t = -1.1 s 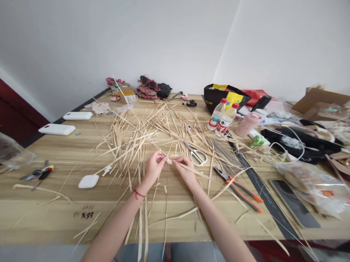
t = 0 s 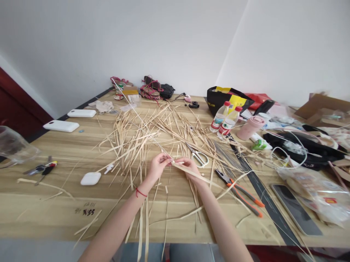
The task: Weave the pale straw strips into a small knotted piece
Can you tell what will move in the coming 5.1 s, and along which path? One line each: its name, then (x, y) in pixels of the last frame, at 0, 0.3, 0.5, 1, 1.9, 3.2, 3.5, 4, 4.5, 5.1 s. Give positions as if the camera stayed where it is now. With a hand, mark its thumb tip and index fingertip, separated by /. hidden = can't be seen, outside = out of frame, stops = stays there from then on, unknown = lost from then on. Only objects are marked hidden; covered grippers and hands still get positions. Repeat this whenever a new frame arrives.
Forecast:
left hand: (173, 160)/(171, 159) (173, 160)/(171, 159) (173, 160)/(171, 159) (174, 161)/(172, 158) (175, 164)/(174, 157) (172, 159)/(172, 158) (172, 160)/(169, 161) (176, 167)/(179, 166) (171, 159)/(168, 161) (171, 157)/(172, 155)

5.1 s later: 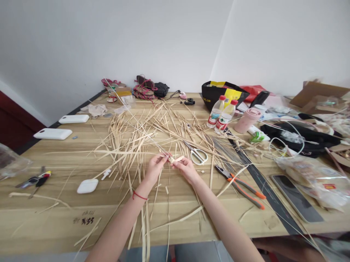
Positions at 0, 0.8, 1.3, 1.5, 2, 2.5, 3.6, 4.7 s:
pale straw strips with a small woven knot: (171, 159) (168, 163) (167, 162) (168, 163) (166, 162) (167, 161) (165, 164) (166, 164)
left hand: (169, 157)/(170, 155) (165, 155)/(166, 160) (167, 156)/(169, 163) (168, 157)/(171, 160) (167, 156)/(169, 151) (165, 166)/(170, 154) (166, 158)/(168, 164) (170, 158)/(171, 164)
right hand: (175, 164)/(173, 163) (171, 167)/(169, 165) (170, 167)/(167, 165) (170, 169)/(170, 167) (169, 168)/(171, 167) (171, 166)/(172, 167) (171, 170)/(171, 170) (170, 169)/(170, 170)

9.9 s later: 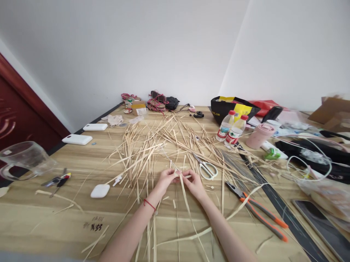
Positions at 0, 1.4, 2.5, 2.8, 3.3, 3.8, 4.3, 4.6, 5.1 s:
pale straw strips with a small woven knot: (179, 172) (180, 172) (177, 171) (177, 172) (177, 171) (177, 171) (177, 171) (183, 168) (188, 162)
left hand: (181, 174)/(180, 175) (181, 172)/(182, 173) (179, 171)/(175, 170) (179, 172)/(171, 170) (178, 172)/(173, 165) (178, 172)/(175, 163) (178, 171)/(172, 167) (179, 170)/(177, 168) (195, 197)/(197, 199)
right hand: (182, 176)/(182, 177) (183, 175)/(183, 175) (183, 176)/(183, 176) (182, 176)/(182, 176) (183, 176)/(183, 176) (183, 176)/(183, 176) (182, 176)/(183, 176) (187, 172)/(186, 173) (191, 170)/(191, 170)

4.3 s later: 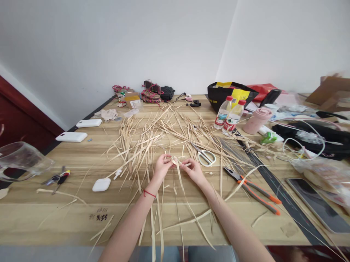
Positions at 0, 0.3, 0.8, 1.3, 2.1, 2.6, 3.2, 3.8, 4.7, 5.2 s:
pale straw strips with a small woven knot: (176, 161) (181, 157) (186, 152) (185, 154) (176, 159) (176, 160) (179, 160) (182, 158) (187, 153) (188, 153)
left hand: (177, 161)/(171, 157) (177, 160)/(176, 158) (194, 183)/(196, 185) (192, 174)/(192, 174) (156, 149)/(156, 146) (159, 150)/(159, 147) (176, 160)/(176, 157) (179, 160)/(177, 152) (178, 165)/(176, 146) (182, 164)/(184, 158)
right hand: (181, 165)/(182, 165) (185, 161)/(185, 162) (189, 158)/(190, 158) (189, 158)/(189, 159) (183, 163)/(184, 164) (182, 163)/(184, 164) (184, 163)/(184, 163) (186, 161)/(185, 161) (192, 157)/(191, 157) (192, 156)/(191, 157)

